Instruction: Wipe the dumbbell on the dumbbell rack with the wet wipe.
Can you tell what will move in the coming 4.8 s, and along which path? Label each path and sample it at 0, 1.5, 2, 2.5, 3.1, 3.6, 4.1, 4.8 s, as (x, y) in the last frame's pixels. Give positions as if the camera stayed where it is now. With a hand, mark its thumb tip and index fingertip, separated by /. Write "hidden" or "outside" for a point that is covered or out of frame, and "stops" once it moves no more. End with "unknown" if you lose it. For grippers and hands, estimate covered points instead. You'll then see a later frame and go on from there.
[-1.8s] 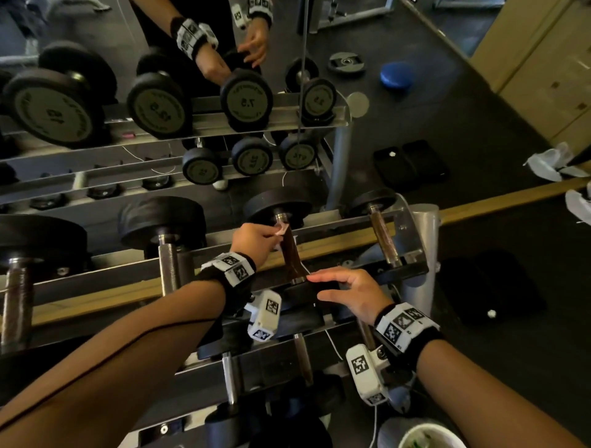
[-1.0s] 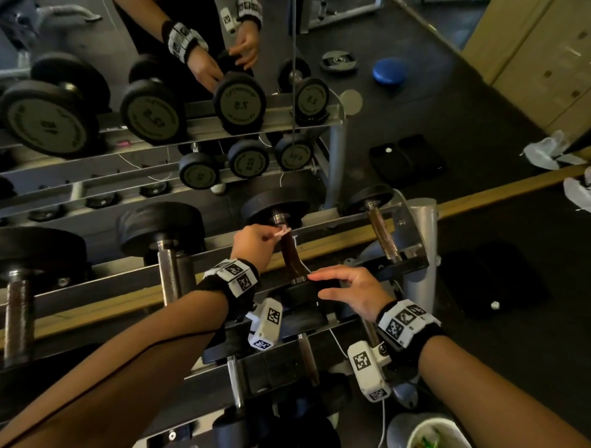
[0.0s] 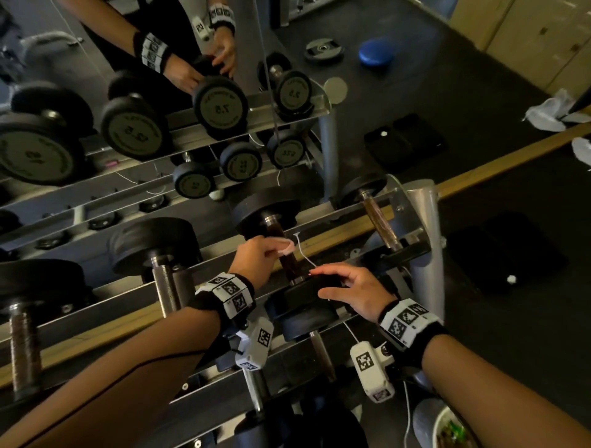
small white wet wipe: (286, 248) (269, 247) (267, 249) (273, 265) (280, 276) (284, 251) (298, 241) (299, 235)
left hand: (279, 250)/(292, 247) (268, 240)/(270, 239) (265, 240)/(267, 239) (273, 251)/(274, 250) (282, 274)/(285, 270) (276, 256)/(275, 247) (289, 247)/(287, 244) (290, 288)/(286, 281)
right hand: (320, 295)/(313, 273) (318, 294)/(312, 274) (320, 294)/(313, 274) (319, 294)/(312, 274) (320, 294)/(311, 274) (310, 275)/(305, 254) (307, 239)/(305, 236) (301, 233)/(296, 226)

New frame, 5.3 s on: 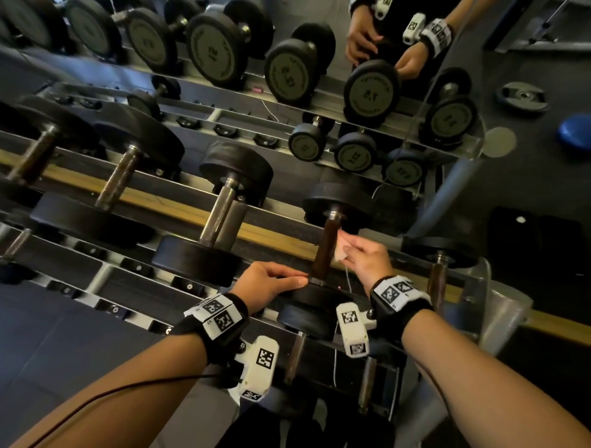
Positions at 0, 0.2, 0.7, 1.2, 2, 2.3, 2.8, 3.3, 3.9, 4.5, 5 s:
small white wet wipe: (342, 248) (344, 256) (335, 262) (336, 243) (340, 250) (339, 252) (342, 248) stops
right hand: (343, 249)/(338, 234) (347, 251)/(338, 239) (333, 258)/(324, 253) (340, 244)/(330, 233) (340, 241)/(339, 238) (337, 246)/(341, 248) (341, 246)/(343, 242) (343, 248)/(345, 243) (341, 248)/(344, 242) (342, 247)/(344, 240) (352, 257)/(356, 247)

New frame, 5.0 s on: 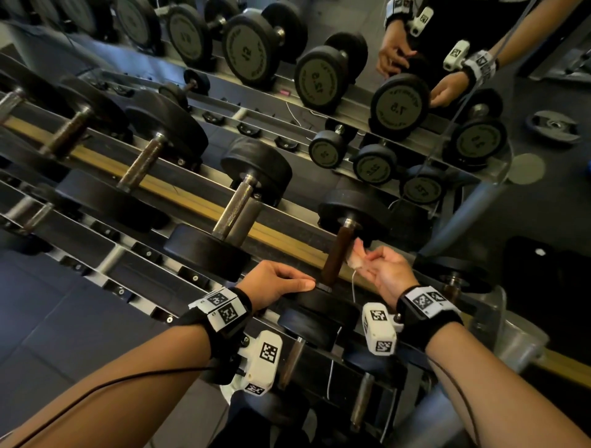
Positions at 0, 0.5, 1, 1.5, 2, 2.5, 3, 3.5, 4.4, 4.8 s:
small white wet wipe: (356, 256) (355, 267) (344, 282) (351, 254) (361, 246) (344, 274) (427, 301) (499, 326) (463, 314) (492, 322)
left hand: (311, 287)/(314, 282) (312, 284)/(314, 280) (310, 286)/(313, 282) (312, 287)/(313, 281) (311, 290)/(313, 282) (315, 289)/(315, 286) (345, 277)/(349, 274) (434, 358)/(439, 344) (429, 360)/(428, 355) (429, 360)/(431, 355)
right hand: (363, 267)/(368, 258) (366, 272)/(367, 269) (350, 288)/(349, 291) (355, 263)/(352, 267) (366, 248)/(371, 252) (352, 279)/(349, 281) (427, 299)/(420, 285) (496, 314)/(491, 312) (463, 315)/(452, 302) (492, 313)/(480, 299)

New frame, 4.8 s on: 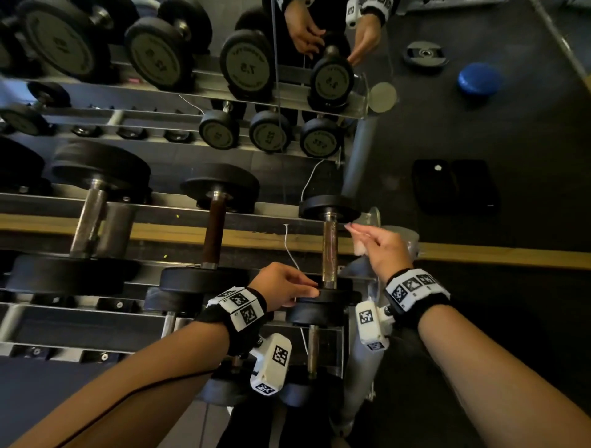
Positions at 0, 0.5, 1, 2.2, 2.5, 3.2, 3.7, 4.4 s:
small white wet wipe: (358, 241) (350, 270) (344, 268) (346, 270) (346, 247) (343, 250) (343, 254) (342, 248)
right hand: (356, 232)/(346, 225) (345, 260)/(336, 254) (342, 264)/(332, 254) (343, 267)/(336, 259) (343, 244)/(345, 242) (341, 253)/(346, 250) (341, 246)/(346, 246) (341, 245)/(343, 245)

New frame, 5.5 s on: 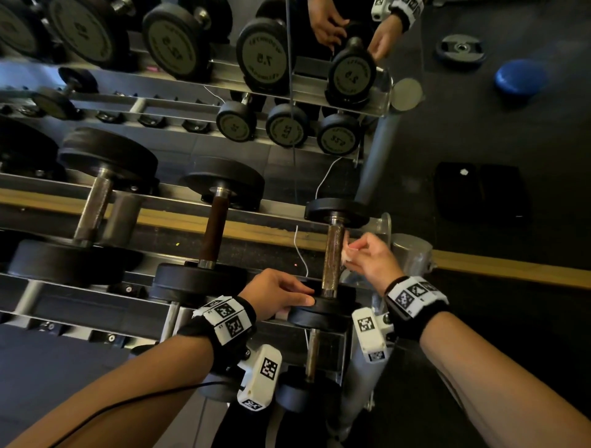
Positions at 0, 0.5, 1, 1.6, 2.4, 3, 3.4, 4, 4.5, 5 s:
small white wet wipe: (346, 251) (346, 243) (336, 233) (336, 236) (334, 286) (315, 239) (325, 246) (316, 272) (312, 266) (329, 254)
left hand: (313, 303)/(314, 296) (313, 302)/(314, 298) (313, 301)/(314, 297) (313, 302)/(314, 297) (317, 281)/(320, 277) (309, 230)/(319, 221) (325, 255)/(339, 251) (309, 262)/(312, 262) (310, 249)/(316, 247) (316, 267)/(329, 251)
right hand: (347, 252)/(351, 251) (347, 243)/(350, 244) (344, 242)/(344, 248) (345, 248)/(344, 252) (338, 279)/(337, 275) (339, 315)/(345, 298) (341, 315)/(348, 298) (319, 297)/(342, 259) (317, 256)/(326, 265) (343, 260)/(333, 251)

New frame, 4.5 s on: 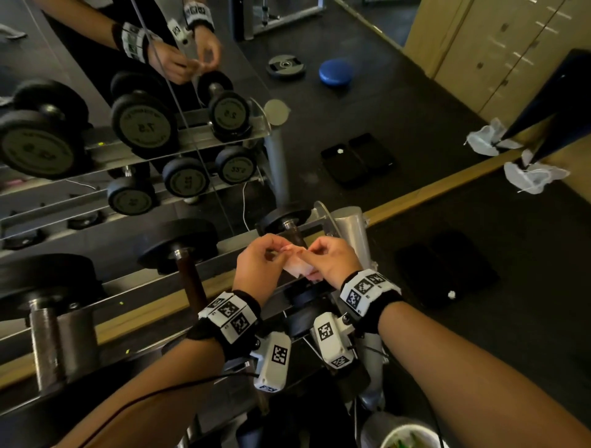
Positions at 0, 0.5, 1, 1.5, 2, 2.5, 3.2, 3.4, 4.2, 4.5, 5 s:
small white wet wipe: (296, 263) (303, 247) (288, 258) (287, 240) (301, 271) (310, 272) (296, 267) (295, 259) (293, 253) (301, 274) (287, 246)
left hand: (288, 251)/(292, 247) (300, 262)/(302, 244) (285, 255)/(284, 252) (287, 238)/(289, 234) (301, 265)/(305, 263) (305, 278)/(311, 274) (294, 262)/(297, 262) (296, 261)/(297, 260) (296, 253)/(296, 249) (301, 274)/(303, 267) (289, 248)/(287, 239)
right hand: (296, 253)/(305, 257) (315, 245)/(304, 244) (330, 269)/(320, 262) (332, 290)/(327, 273) (334, 292)/(332, 270) (333, 291)/(338, 271) (330, 293)/(333, 271) stops

